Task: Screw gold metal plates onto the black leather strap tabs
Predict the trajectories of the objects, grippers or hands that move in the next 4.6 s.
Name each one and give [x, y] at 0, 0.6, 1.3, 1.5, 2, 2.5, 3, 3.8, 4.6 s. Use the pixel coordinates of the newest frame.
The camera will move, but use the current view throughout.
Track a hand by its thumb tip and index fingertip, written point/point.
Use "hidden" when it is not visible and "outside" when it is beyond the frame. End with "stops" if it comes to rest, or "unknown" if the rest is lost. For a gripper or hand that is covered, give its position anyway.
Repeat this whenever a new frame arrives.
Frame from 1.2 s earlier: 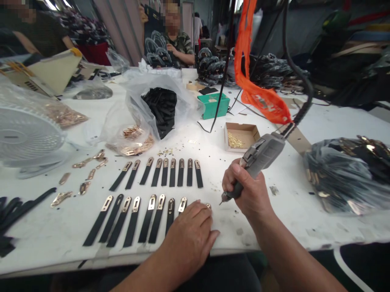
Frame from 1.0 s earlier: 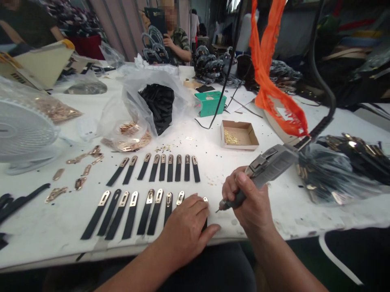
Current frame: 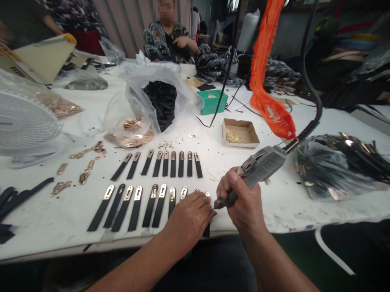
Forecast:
grey electric screwdriver: [256, 171] [258, 172] [258, 164] [242, 161] [228, 164] [239, 162] [253, 160] [269, 160] [251, 161]
left hand: [215, 211]/[216, 210] [216, 210]/[217, 210] [213, 210]/[215, 212] [213, 210]/[213, 214] [211, 211]/[212, 215] [212, 212]/[211, 214] [210, 211]/[210, 215] [210, 208]/[215, 209] [211, 201]/[207, 204]
right hand: [230, 173]/[234, 179] [233, 173]/[234, 183] [230, 163]/[233, 171] [217, 163]/[219, 170] [203, 172]/[208, 181] unknown

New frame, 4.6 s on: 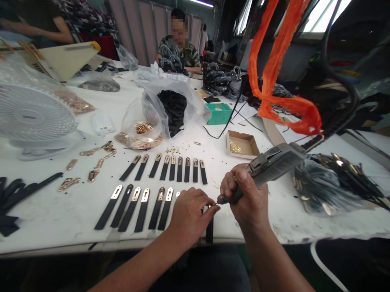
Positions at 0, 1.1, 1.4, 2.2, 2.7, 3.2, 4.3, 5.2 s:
grey electric screwdriver: [263, 170] [259, 170] [257, 167] [214, 157] [211, 160] [208, 161] [201, 161] [261, 153]
left hand: [217, 206]/[214, 209] [212, 204]/[208, 211] [206, 203]/[203, 205] [191, 202]/[192, 204] [190, 204]/[192, 205] [191, 203]/[192, 205] [189, 204]/[191, 206] [191, 205]/[184, 209]
right hand: [238, 171]/[235, 180] [231, 174]/[229, 177] [229, 171]/[227, 176] [193, 162]/[194, 169] [190, 165]/[192, 171] [188, 166]/[191, 173] [181, 176]/[186, 175] [249, 154]/[239, 157]

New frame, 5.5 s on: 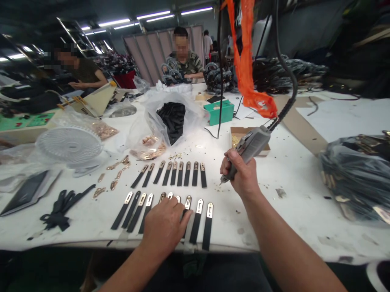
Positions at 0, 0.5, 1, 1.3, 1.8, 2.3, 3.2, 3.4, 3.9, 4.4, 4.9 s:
grey electric screwdriver: [248, 149] [230, 154] [245, 151] [247, 149] [246, 150] [244, 150] [238, 158] [240, 154] [230, 159] [218, 164] [210, 168]
left hand: [187, 209]/[182, 214] [188, 211]/[184, 209] [212, 197]/[210, 189] [213, 190]/[214, 192] [210, 191]/[212, 194] [209, 192]/[210, 196] [206, 196]/[208, 198] [204, 195]/[204, 199] [197, 220]/[196, 228] [200, 222]/[198, 227] [201, 224]/[196, 229]
right hand: [231, 152]/[227, 157] [214, 159]/[216, 167] [232, 150]/[226, 156] [236, 148]/[229, 155] [234, 151]/[227, 157] [230, 154]/[224, 159] [225, 160]/[220, 162] [226, 159]/[221, 162] [210, 165]/[213, 171] [197, 173]/[201, 178] unknown

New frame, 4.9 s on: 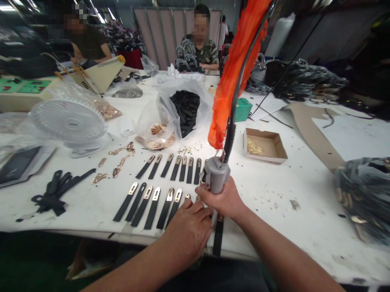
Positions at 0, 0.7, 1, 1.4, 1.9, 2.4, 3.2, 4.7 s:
grey electric screwdriver: [235, 170] [222, 174] [261, 168] [271, 167] [272, 167] [271, 167] [276, 166] [243, 165]
left hand: [213, 227]/[208, 231] [213, 228]/[211, 232] [213, 222]/[214, 227] [212, 212]/[215, 213] [213, 211]/[216, 214] [214, 211]/[216, 214] [214, 212]/[217, 213] [209, 216]/[210, 219]

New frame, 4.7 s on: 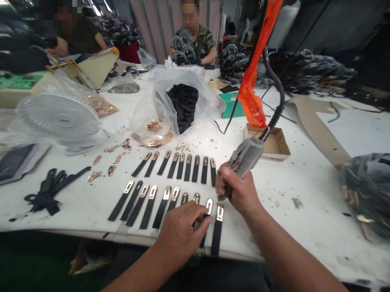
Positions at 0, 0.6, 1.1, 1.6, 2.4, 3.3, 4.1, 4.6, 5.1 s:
grey electric screwdriver: [243, 162] [268, 164] [234, 176] [211, 185] [202, 172] [191, 158] [185, 161] [174, 165] [180, 166]
left hand: [206, 216]/[207, 218] [210, 218]/[211, 215] [192, 222]/[191, 232] [185, 223]/[184, 233] [174, 214]/[175, 213] [180, 214]/[185, 211] [180, 216]/[182, 214] [180, 217]/[180, 218] [180, 217]/[181, 217]
right hand: [222, 169]/[222, 180] [241, 164]/[232, 177] [200, 174]/[200, 185] [173, 184]/[183, 195] [169, 173]/[179, 185] [168, 161]/[175, 175] [161, 165]/[172, 173] [153, 176]/[164, 182] [157, 176]/[167, 184]

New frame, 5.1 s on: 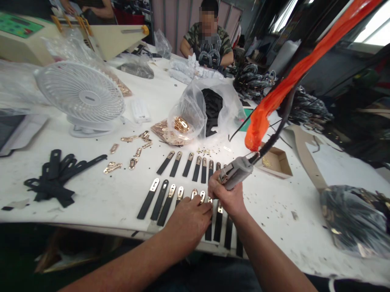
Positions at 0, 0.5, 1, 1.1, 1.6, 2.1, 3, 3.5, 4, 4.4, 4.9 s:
grey electric screwdriver: [233, 174] [243, 172] [252, 174] [254, 174] [262, 173] [259, 172] [256, 173] [257, 174] [253, 175] [235, 174] [241, 177]
black leather strap tab with gold plate: [202, 196] [202, 196] [202, 196] [202, 196] [204, 206] [201, 204] [202, 202] stops
left hand: [209, 218]/[209, 218] [213, 211]/[210, 213] [218, 206]/[218, 206] [217, 206]/[218, 206] [213, 206]/[216, 205] [208, 205]/[210, 200] [212, 202]/[211, 202] [210, 203]/[211, 204] [210, 204]/[210, 206] stops
right hand: [209, 180]/[214, 188] [222, 178]/[221, 184] [235, 178]/[230, 184] [237, 179]/[231, 185] [246, 178]/[238, 181] [247, 176]/[238, 179] [243, 180]/[236, 183] [242, 180]/[234, 183] [236, 181]/[232, 185] [218, 188]/[226, 191] [224, 191]/[229, 193]

